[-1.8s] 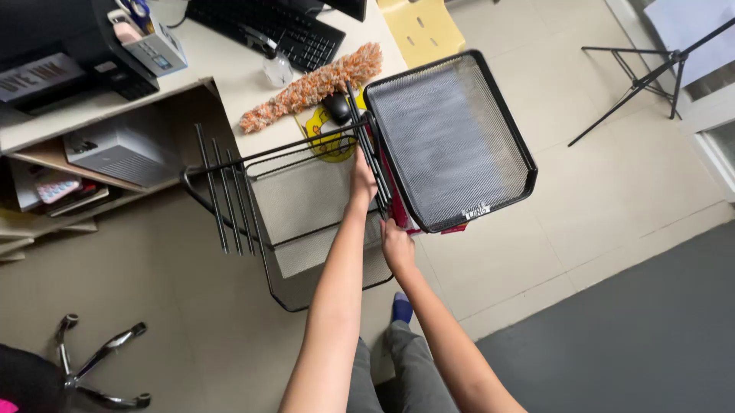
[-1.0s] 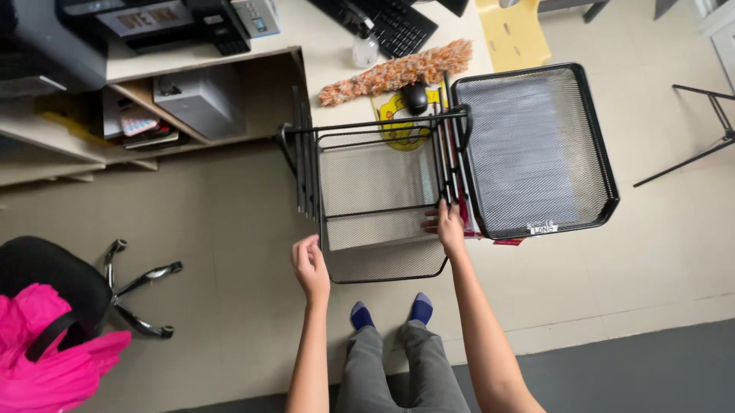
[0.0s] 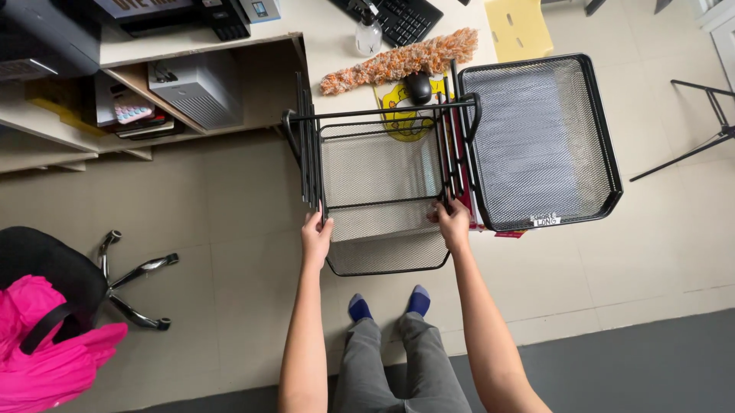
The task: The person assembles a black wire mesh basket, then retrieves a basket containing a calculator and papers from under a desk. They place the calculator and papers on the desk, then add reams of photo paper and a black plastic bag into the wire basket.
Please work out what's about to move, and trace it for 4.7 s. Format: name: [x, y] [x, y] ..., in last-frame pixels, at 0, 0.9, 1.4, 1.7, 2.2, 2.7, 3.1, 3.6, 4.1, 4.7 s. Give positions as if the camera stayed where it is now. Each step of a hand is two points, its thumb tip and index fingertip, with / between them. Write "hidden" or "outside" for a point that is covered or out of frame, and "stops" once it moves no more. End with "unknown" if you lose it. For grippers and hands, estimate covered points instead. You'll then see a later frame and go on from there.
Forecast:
left hand: [331, 220]/[325, 207] [329, 208]/[324, 203] [330, 208]/[329, 211] [330, 211]/[330, 210] [323, 198]/[324, 200] [346, 206]/[325, 184] [333, 202]/[313, 195] [327, 210]/[319, 197] [326, 214]/[319, 199] [322, 200]/[319, 191]
right hand: [437, 203]/[437, 202] [437, 202]/[440, 197] [438, 203]/[440, 193] [437, 203]/[439, 195] [439, 183]/[436, 189] [421, 200]/[431, 187] [433, 194]/[439, 187] [438, 204]/[444, 183] [437, 206]/[443, 182] [316, 257]/[332, 216]

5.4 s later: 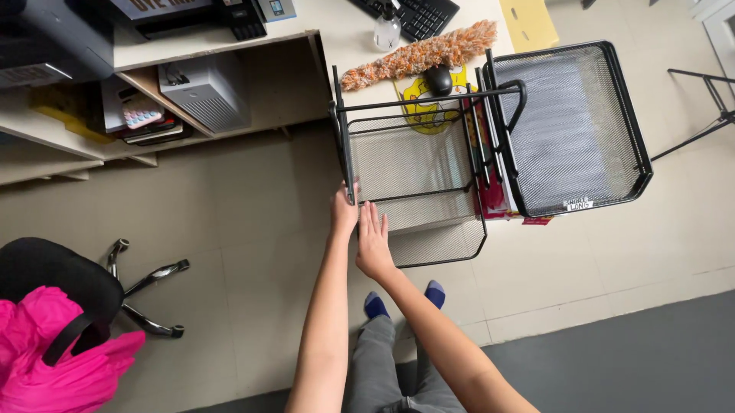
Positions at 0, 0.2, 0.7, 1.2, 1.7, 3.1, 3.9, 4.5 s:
black wire mesh tray: [413, 195] [414, 192] [413, 195] [409, 197] [410, 196] [418, 196] [425, 193] [430, 197]
left hand: [355, 184]/[355, 178] [355, 182]/[357, 173] [356, 182]/[357, 174] [352, 182]/[354, 175] [352, 180]/[354, 174] [492, 179]/[468, 140] [494, 156]/[482, 116] [516, 163]/[495, 117]
right hand: [365, 249]/[366, 207] [366, 247]/[365, 207] [367, 249]/[365, 212] [341, 224]/[359, 196] [352, 229]/[356, 200] [475, 203]/[474, 200] [474, 195]/[471, 204] [474, 203]/[473, 210]

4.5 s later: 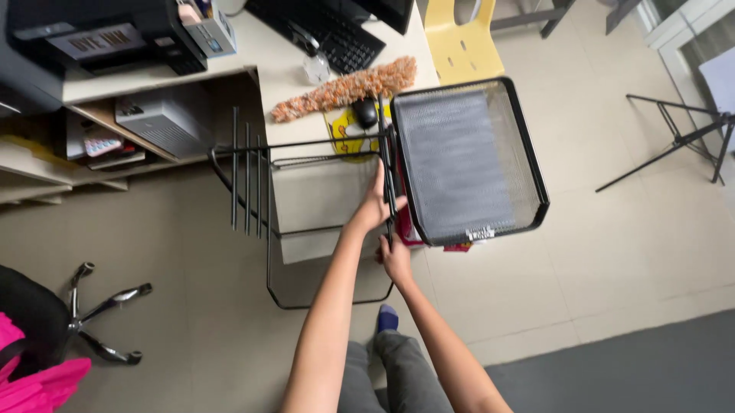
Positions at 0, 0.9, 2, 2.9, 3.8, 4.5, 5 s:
left hand: [404, 199]/[378, 157] [276, 244]/[272, 237] [272, 242]/[273, 229] [266, 246]/[269, 235] [387, 205]/[367, 175] [394, 188]/[376, 160] [392, 195]/[372, 163]
right hand: [381, 236]/[382, 242] [268, 185]/[270, 183] [258, 177]/[256, 185] [288, 226]/[290, 213] [378, 230]/[378, 232] [381, 229]/[383, 237] [380, 243]/[385, 242]

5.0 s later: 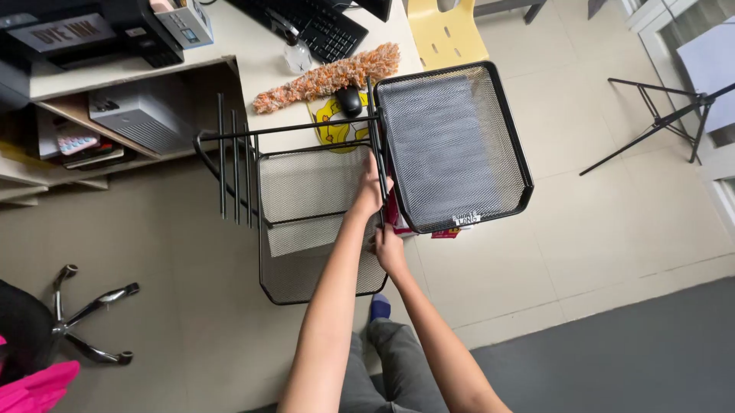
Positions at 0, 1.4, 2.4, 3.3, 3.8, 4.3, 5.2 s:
left hand: [388, 183]/[366, 151] [268, 231]/[270, 225] [258, 243]/[259, 234] [389, 188]/[371, 159] [388, 180]/[371, 153] [389, 173]/[370, 145] [257, 237]/[252, 230]
right hand: [377, 232]/[382, 230] [247, 163]/[249, 151] [257, 169]/[252, 177] [375, 221]/[380, 214] [377, 219]/[377, 220] [377, 222]/[381, 224] [256, 189]/[255, 183]

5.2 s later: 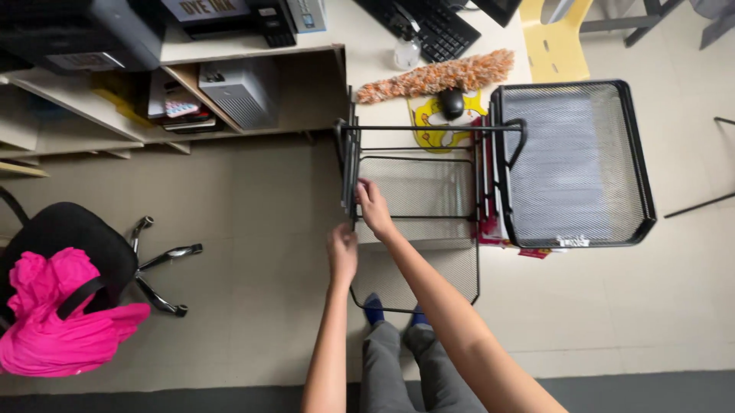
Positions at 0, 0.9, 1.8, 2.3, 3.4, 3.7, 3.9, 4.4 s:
left hand: [351, 230]/[346, 223] [359, 225]/[357, 217] [353, 241]/[346, 229] [462, 226]/[453, 201] [496, 192]/[472, 154] [490, 199]/[472, 161] [454, 218]/[450, 197] [348, 219]/[335, 200]
right hand: [360, 185]/[357, 178] [349, 166]/[350, 152] [361, 182]/[359, 171] [471, 251]/[482, 237] [465, 236]/[469, 242] [469, 252]/[486, 234] [444, 260]/[451, 239] [346, 235]/[360, 210]

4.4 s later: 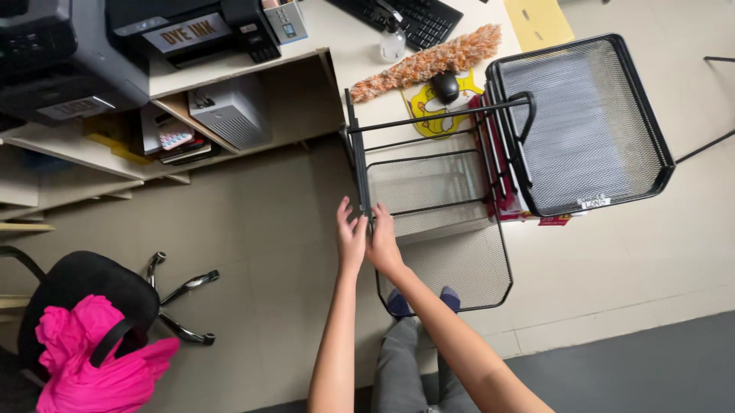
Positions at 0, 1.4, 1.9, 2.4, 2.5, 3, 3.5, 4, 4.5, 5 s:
left hand: [363, 217]/[347, 200] [370, 196]/[354, 178] [460, 206]/[458, 193] [503, 169]/[487, 136] [503, 164]/[487, 131] [506, 163]/[480, 125] [506, 163]/[478, 127] [486, 189]/[465, 153] [355, 223]/[352, 216] [372, 209]/[365, 197]
right hand: [364, 233]/[374, 206] [397, 243]/[401, 219] [495, 217]/[506, 204] [485, 208]/[483, 209] [480, 209]/[474, 213] [486, 209]/[484, 213] [483, 213]/[483, 217] [504, 231]/[509, 213] [382, 166]/[375, 160] [352, 154]/[354, 138]

